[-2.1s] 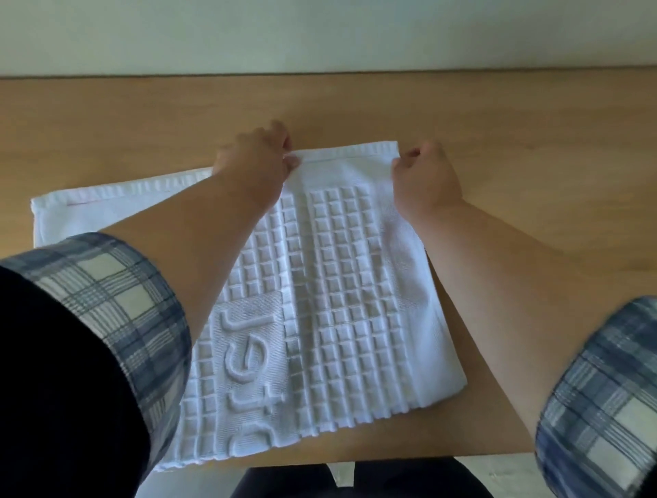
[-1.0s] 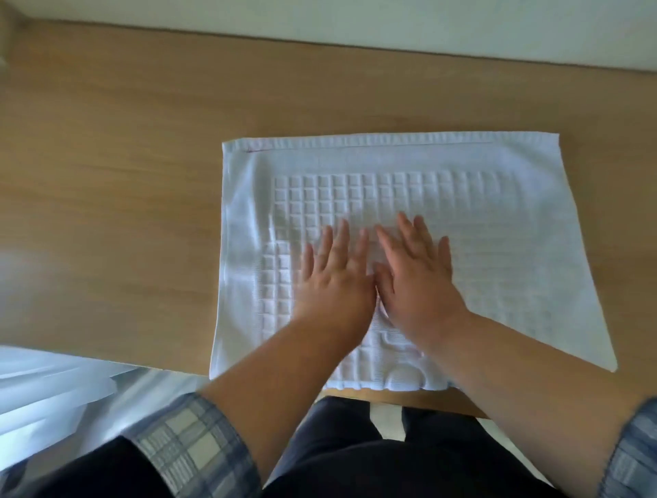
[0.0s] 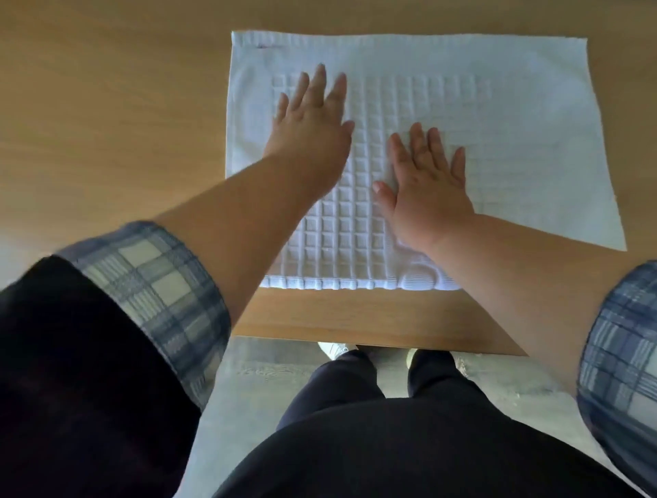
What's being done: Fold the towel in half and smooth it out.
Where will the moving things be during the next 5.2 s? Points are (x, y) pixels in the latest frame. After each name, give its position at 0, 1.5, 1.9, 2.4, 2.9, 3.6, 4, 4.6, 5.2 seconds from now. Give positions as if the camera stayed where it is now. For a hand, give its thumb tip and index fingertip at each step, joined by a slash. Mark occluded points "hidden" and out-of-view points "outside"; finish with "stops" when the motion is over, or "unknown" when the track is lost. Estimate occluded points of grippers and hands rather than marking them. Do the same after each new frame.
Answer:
white waffle-textured towel: (413, 154) (404, 163) (404, 163) (404, 163) (405, 170) (415, 165) (408, 169) (406, 166) (365, 178)
left hand: (344, 120)/(336, 73) (578, 116)/(570, 68) (593, 105)/(576, 59) (582, 247)/(566, 189) (603, 280)/(623, 252) outside/(643, 225) outside/(648, 243) outside (509, 288)/(514, 278)
right hand: (380, 178)/(399, 134) (539, 262)/(554, 209) (582, 279)/(565, 217) (547, 191)/(522, 160) (593, 130)/(584, 119) (581, 151)/(556, 146) (566, 80)/(550, 60) (572, 36)/(548, 47) (451, 4)/outside

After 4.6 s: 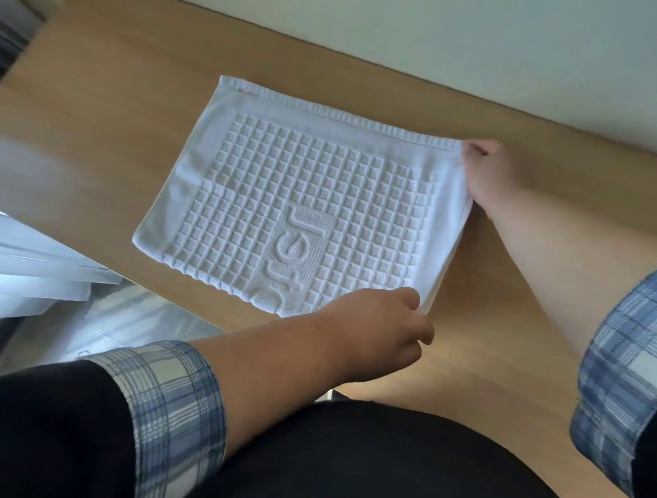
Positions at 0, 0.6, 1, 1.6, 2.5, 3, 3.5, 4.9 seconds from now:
white waffle-textured towel: (310, 203) (264, 200) (267, 199) (293, 193) (342, 189) (339, 184) (332, 185) (333, 191)
left hand: (419, 333)/(435, 328) (281, 307)/(296, 304) (221, 275)/(229, 274) (271, 278)/(276, 252) (283, 181)/(274, 176) (278, 160)/(266, 155) (232, 200)/(233, 195) (260, 177)/(252, 182)
right hand: (466, 145)/(457, 148) (350, 95)/(349, 89) (297, 112)/(327, 86) (366, 177)/(361, 160) (413, 200)/(419, 199) (413, 176)/(421, 177) (428, 220)/(412, 212) (447, 209)/(450, 213)

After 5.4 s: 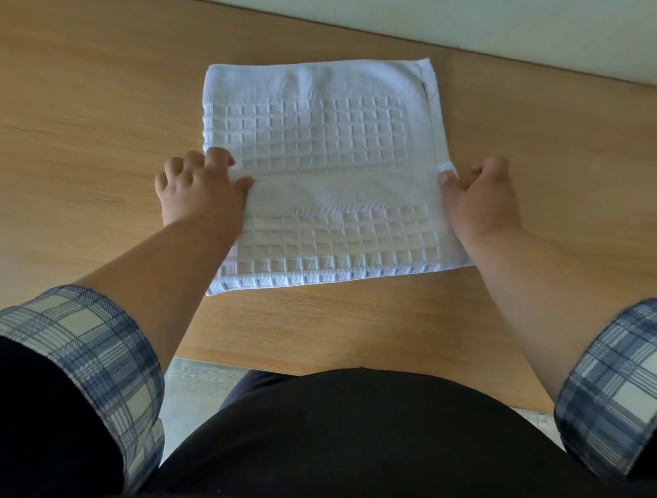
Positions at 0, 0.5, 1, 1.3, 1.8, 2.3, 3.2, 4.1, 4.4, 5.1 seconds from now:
white waffle-textured towel: (331, 177) (331, 174) (331, 174) (331, 174) (327, 181) (359, 230) (358, 219) (360, 220) (360, 220) (334, 232)
left hand: (245, 175)/(225, 166) (330, 245)/(316, 193) (304, 292)/(295, 228) (259, 276)/(268, 223) (199, 263)/(214, 233) (201, 229)/(207, 222) (254, 183)/(249, 164) (312, 206)/(312, 159) (259, 214)/(257, 179) (226, 205)/(243, 176)
right hand: (451, 169)/(469, 173) (360, 234)/(369, 187) (367, 283)/(376, 216) (420, 262)/(409, 216) (451, 269)/(440, 241) (522, 258)/(503, 249) (485, 212)/(480, 216) (396, 225)/(413, 185) (443, 251)/(464, 222) (429, 252)/(421, 221)

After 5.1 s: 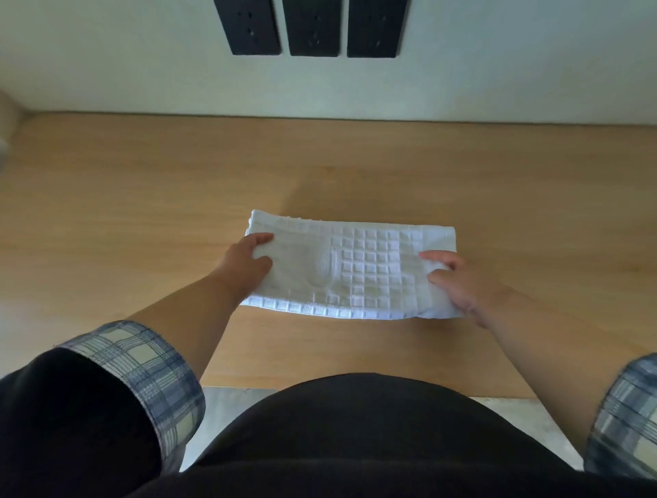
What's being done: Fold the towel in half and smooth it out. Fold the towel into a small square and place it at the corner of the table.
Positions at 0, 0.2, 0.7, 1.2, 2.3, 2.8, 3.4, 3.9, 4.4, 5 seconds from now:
white waffle-textured towel: (351, 267) (314, 255) (137, 182) (125, 161) (123, 154) stops
left hand: (264, 258)/(275, 234) (222, 251)/(226, 221) (43, 175)/(51, 149) (52, 168)/(52, 145) (394, 322)/(411, 271) outside outside outside outside outside
right hand: (429, 274)/(417, 250) (391, 251)/(380, 219) (205, 173)/(207, 134) (205, 168)/(209, 140) (528, 386)/(596, 340) unknown

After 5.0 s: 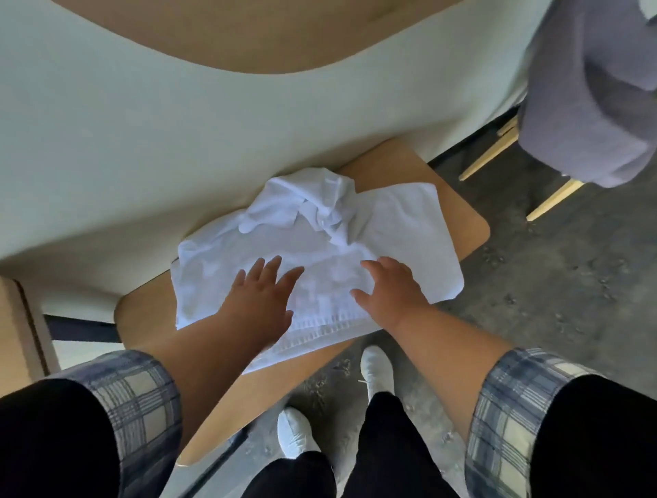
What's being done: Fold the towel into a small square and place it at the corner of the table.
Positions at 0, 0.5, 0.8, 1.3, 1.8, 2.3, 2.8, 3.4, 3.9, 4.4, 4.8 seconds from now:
plain white hand towel: (306, 202) (323, 195) (327, 200) (314, 167) outside hidden hidden hidden outside outside outside
left hand: (293, 306)/(296, 259) (301, 207)/(301, 173) (307, 209)/(308, 203) (295, 194)/(302, 166) outside unknown
right hand: (352, 290)/(364, 262) (321, 233)/(336, 199) (326, 220)/(324, 218) (305, 206)/(317, 197) (18, 361)/outside unknown

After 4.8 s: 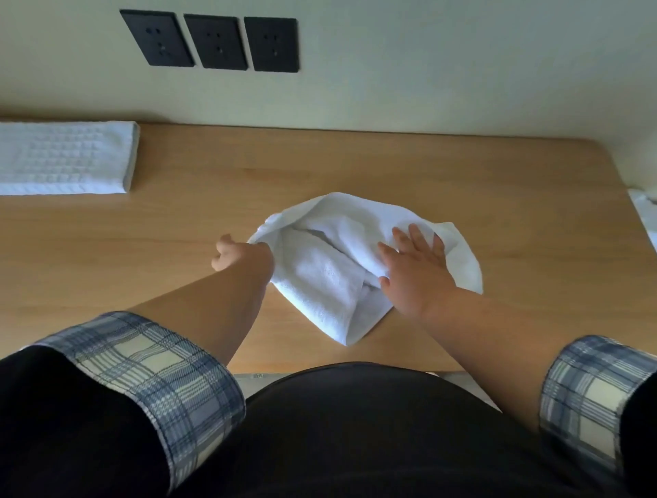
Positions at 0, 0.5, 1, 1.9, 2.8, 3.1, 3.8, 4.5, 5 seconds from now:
plain white hand towel: (354, 257) (350, 251) (356, 241) (371, 239) (393, 232) (389, 237) (391, 232) (414, 223) (445, 236)
left hand: (252, 247)/(227, 240) (338, 335)/(353, 286) (371, 300)/(353, 281) (452, 292)/(459, 252) (445, 295)/(448, 266) (428, 291)/(436, 253) (426, 273)/(435, 233) (468, 247)/(472, 223) (490, 246)/(487, 212)
right hand: (381, 272)/(379, 241) (398, 251)/(383, 236) (412, 256)/(418, 217) (434, 208)/(441, 209) (488, 162)/(485, 157) (448, 223)/(446, 229) (473, 268)/(477, 252) (502, 269)/(503, 274) (568, 308)/(579, 310)

